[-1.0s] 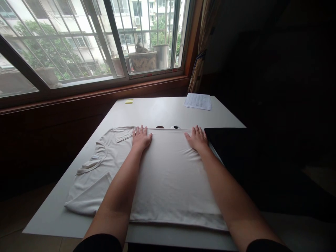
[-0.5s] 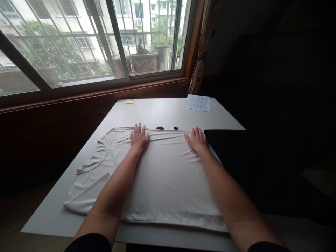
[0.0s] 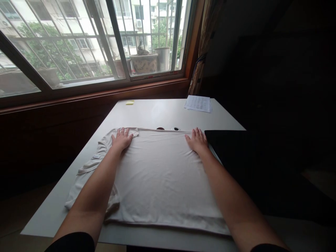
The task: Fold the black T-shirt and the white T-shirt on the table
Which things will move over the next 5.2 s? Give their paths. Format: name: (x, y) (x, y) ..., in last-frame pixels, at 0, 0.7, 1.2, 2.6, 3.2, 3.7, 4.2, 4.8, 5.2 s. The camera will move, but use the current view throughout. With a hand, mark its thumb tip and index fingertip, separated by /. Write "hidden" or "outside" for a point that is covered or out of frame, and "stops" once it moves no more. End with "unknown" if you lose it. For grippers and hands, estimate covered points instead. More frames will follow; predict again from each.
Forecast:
white T-shirt: (157, 173) (157, 173) (157, 173) (157, 173) (157, 173) (154, 175) (155, 178) (154, 178) (153, 182)

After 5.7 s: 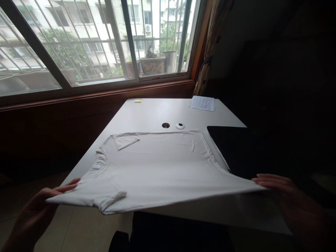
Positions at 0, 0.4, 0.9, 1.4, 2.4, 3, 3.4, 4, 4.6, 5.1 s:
white T-shirt: (158, 169) (158, 159) (157, 152) stops
right hand: (268, 191)/(260, 185) (250, 156)/(247, 154) (205, 130)/(205, 127) (194, 129)/(192, 127) (139, 134)/(137, 134) (138, 131)/(137, 133) (135, 136)/(134, 135) (136, 133)/(135, 130) (136, 136)/(134, 131) (137, 133)/(136, 130)

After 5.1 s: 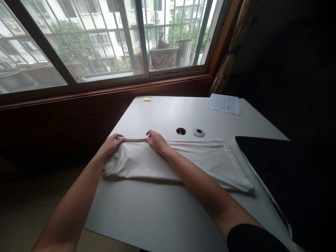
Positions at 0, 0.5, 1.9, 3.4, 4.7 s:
white T-shirt: (170, 164) (165, 162) (171, 160) (171, 159) (167, 156)
left hand: (125, 139)/(123, 138) (126, 138)/(129, 135) (166, 138)/(164, 138) (189, 151)/(190, 141) (121, 136)/(118, 130)
right hand: (147, 140)/(146, 136) (177, 145)/(175, 136) (219, 142)/(221, 142) (221, 139)/(216, 132) (210, 143)/(211, 134)

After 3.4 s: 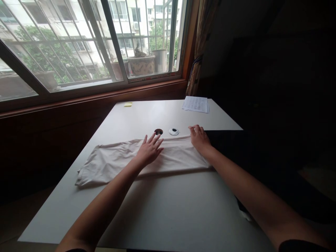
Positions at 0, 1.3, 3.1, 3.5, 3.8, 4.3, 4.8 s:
left hand: (163, 149)/(164, 140) (99, 143)/(96, 138) (105, 144)/(104, 144) (100, 141)/(102, 141) (118, 146)/(121, 141) (123, 145)/(121, 138) (98, 146)/(94, 138)
right hand: (191, 135)/(187, 129) (183, 140)/(184, 132) (166, 145)/(168, 136) (167, 145)/(168, 137) unknown

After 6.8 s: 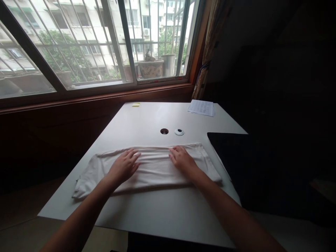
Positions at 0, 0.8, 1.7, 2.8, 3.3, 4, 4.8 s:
white T-shirt: (150, 168) (149, 168) (149, 168) (143, 173) (144, 172) (147, 172) (147, 172)
right hand: (171, 154)/(170, 149) (185, 146)/(190, 138) (178, 151)/(178, 144) (190, 145)/(191, 145) (190, 144)/(191, 143) (162, 165)/(160, 155) (178, 156)/(178, 146)

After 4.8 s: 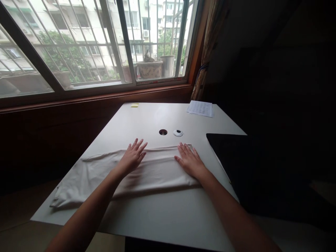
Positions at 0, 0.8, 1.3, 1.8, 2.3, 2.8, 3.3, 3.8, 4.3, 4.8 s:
white T-shirt: (141, 172) (141, 172) (141, 172) (141, 172) (141, 172) (147, 174) (148, 176) (149, 175) (148, 173) (141, 178)
left hand: (145, 154)/(147, 144) (109, 156)/(109, 147) (109, 154)/(108, 146) unknown
right hand: (176, 157)/(177, 146) (177, 156)/(179, 146) (166, 175)/(166, 160) (190, 165)/(190, 155) (197, 162)/(197, 154) (203, 161)/(208, 160) (205, 161)/(207, 158) (203, 162)/(206, 153) (213, 149)/(213, 140) (148, 137)/(144, 130)

